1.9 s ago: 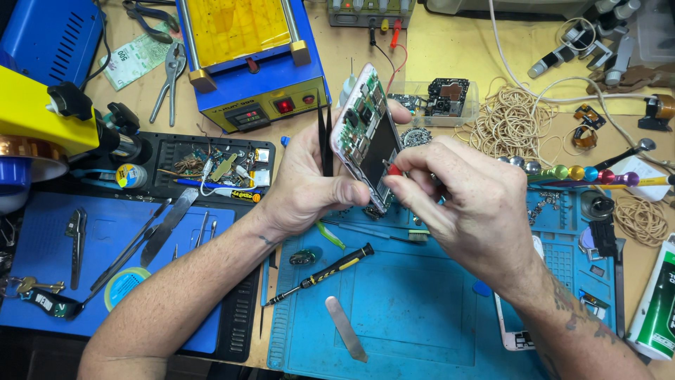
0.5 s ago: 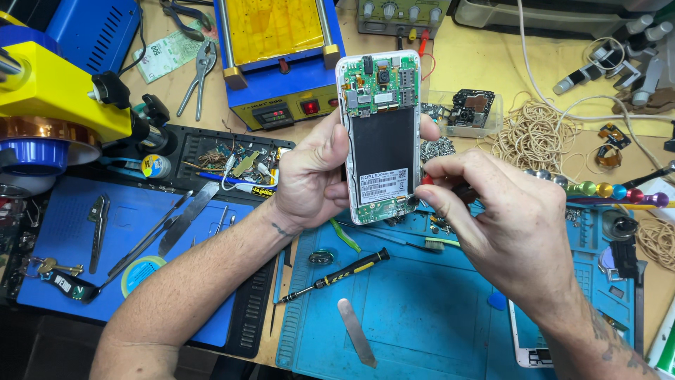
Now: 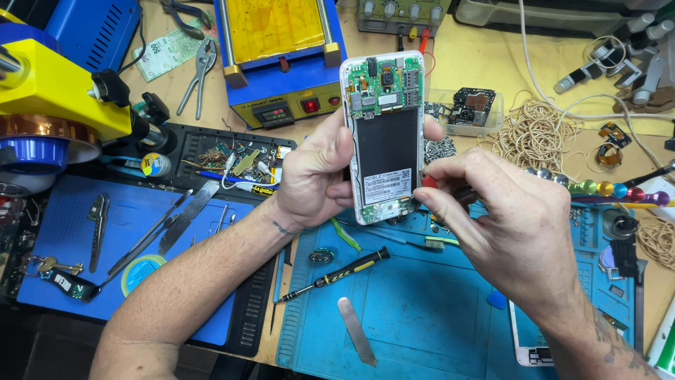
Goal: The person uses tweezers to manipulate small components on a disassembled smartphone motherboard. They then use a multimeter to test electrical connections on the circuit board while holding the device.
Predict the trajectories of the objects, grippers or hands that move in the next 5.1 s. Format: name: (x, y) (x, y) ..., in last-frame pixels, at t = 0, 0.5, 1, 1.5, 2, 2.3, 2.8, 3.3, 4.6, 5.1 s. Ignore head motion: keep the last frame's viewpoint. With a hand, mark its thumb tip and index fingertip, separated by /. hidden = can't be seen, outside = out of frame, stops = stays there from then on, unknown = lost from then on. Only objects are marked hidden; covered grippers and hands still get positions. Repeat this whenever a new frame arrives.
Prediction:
opened smartphone with exposed circuit board: (384, 137) (405, 144) (401, 135) (412, 142) (412, 145) stops
red and black test lead clips: (430, 182) (408, 188) (414, 190) (411, 183) (411, 185) (409, 180) (415, 175) (413, 179) stops
left hand: (350, 140)/(418, 115) (390, 194)/(426, 116) (393, 196)/(398, 151) (400, 206)/(406, 159) (401, 208)/(413, 157) (396, 202)/(407, 157) (396, 201)/(418, 144) (399, 207)/(406, 158) (398, 211)/(403, 162) (397, 211)/(396, 164)
right hand: (417, 190)/(431, 178) (404, 196)/(413, 191) (410, 197)/(420, 192) (409, 188)/(416, 184) (409, 188)/(416, 185) (414, 198)/(416, 174) (428, 176)/(420, 163) (421, 183)/(415, 171) stops

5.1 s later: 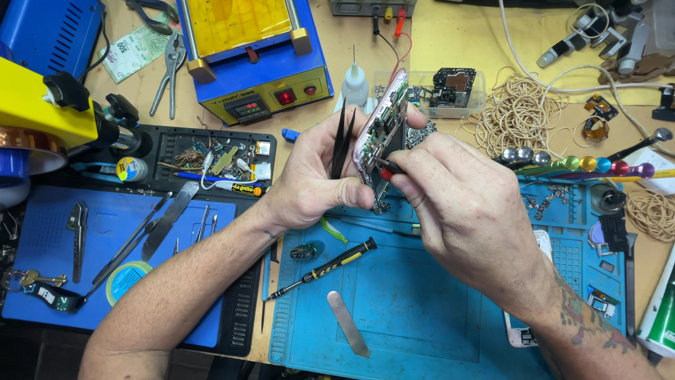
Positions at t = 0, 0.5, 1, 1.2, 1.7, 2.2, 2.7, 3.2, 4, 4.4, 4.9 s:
left hand: (372, 203)/(372, 153) (363, 196)/(397, 127) (365, 199)/(397, 144) (368, 202)/(387, 156) (376, 206)/(367, 163) (376, 209)/(370, 165) (370, 203)/(382, 153) (360, 204)/(400, 130) (359, 203)/(384, 142) (363, 207)/(361, 159) (366, 210)/(358, 161)
right hand: (396, 174)/(388, 158) (398, 175)/(391, 162) (397, 171)/(390, 162) (396, 173)/(388, 162) (397, 172)/(392, 168) (398, 174)/(394, 172) (391, 186)/(400, 158) (393, 179)/(408, 154) (395, 178)/(406, 144) (402, 161)/(410, 161) (394, 165)/(414, 165)

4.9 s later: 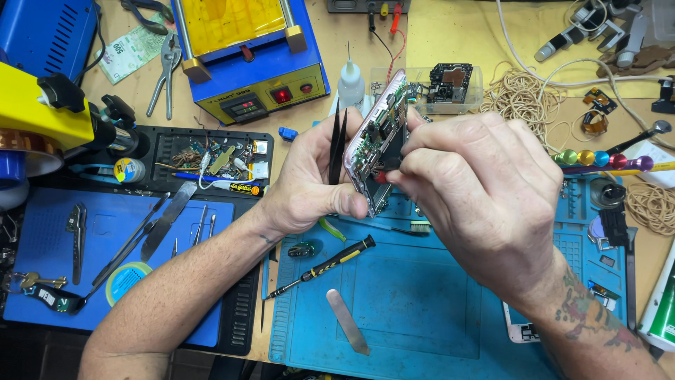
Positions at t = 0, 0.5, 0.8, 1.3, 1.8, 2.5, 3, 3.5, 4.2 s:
opened smartphone with exposed circuit board: (377, 140) (380, 140) (377, 132) (386, 126) (392, 127) (393, 132) stops
black tweezers: (337, 148) (333, 148) (329, 144) (326, 144) (324, 149) (332, 154) (340, 158) stops
left hand: (362, 208)/(354, 159) (365, 213)/(363, 152) (373, 212)/(370, 138) (401, 199)/(365, 117) (410, 204)/(359, 119) (412, 206)/(360, 129) stops
right hand: (391, 162)/(411, 163) (404, 150)/(387, 170) (394, 166)/(391, 163) (398, 161)/(397, 172) (404, 168)/(400, 187) (403, 173)/(407, 203) (392, 177)/(398, 206) (398, 174)/(402, 201) (399, 173)/(402, 201)

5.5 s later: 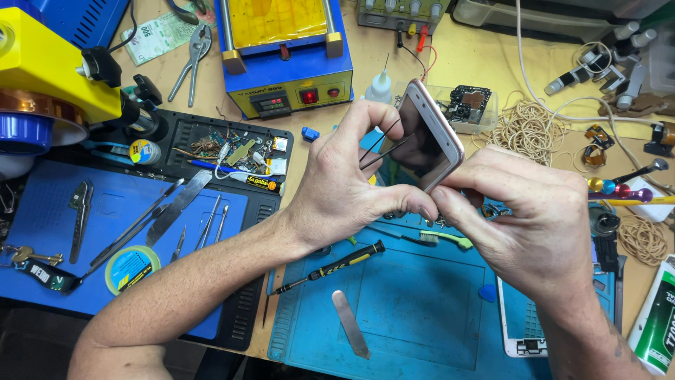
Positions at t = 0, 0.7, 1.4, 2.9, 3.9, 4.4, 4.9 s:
opened smartphone with exposed circuit board: (427, 137) (426, 140) (428, 139) (425, 136) (356, 79) (295, 62) (256, 74)
black tweezers: (377, 151) (377, 154) (376, 150) (375, 149) (289, 108) (219, 93) (156, 96)
red and black test lead clips: hidden hidden hidden (430, 188) (517, 15) hidden hidden
left hand: (437, 209)/(394, 138) (439, 210)/(392, 142) (437, 210)/(397, 139) (429, 207)/(402, 134) (396, 188)/(316, 73) (349, 190)/(248, 53) (312, 215)/(189, 30)
right hand: (433, 179)/(433, 193) (434, 184)/(438, 198) (436, 182)/(441, 197) (421, 190)/(421, 173) (516, 21)/(501, 16) outside (380, 2)/outside

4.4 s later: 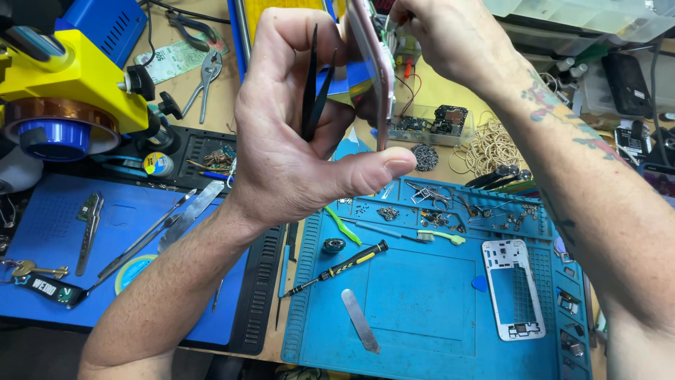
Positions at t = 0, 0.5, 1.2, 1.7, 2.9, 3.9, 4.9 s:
opened smartphone with exposed circuit board: (372, 69) (363, 72) (431, 199) (444, 311) (442, 311) (467, 311) (463, 321)
black tweezers: (314, 90) (288, 87) (386, 210) hidden hidden (409, 343) (405, 344)
left hand: (407, 158)/(334, 64) (393, 168)/(313, 45) (449, 269)/(428, 161) (422, 280)/(419, 273) (408, 347)/(398, 345) (406, 343)/(398, 342) (400, 343)/(392, 348)
right hand: (408, 29)/(400, 26) (380, 38)/(387, 31) (526, 317)/(518, 246) (453, 335)/(473, 268) (457, 324)/(473, 296) (451, 331)/(489, 304) (450, 339)/(494, 315)

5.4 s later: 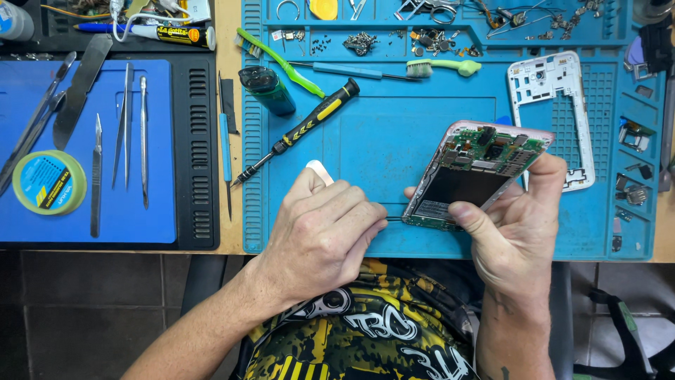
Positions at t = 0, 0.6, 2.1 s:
opened smartphone with exposed circuit board: (474, 177) (477, 178) (456, 211)
black tweezers: (392, 218) (393, 220) (412, 138)
left hand: (385, 211)/(374, 220) (384, 214)/(379, 220) (384, 148)/(381, 146)
right hand: (456, 202)/(516, 158) (458, 203)/(519, 158) (465, 190)/(445, 172)

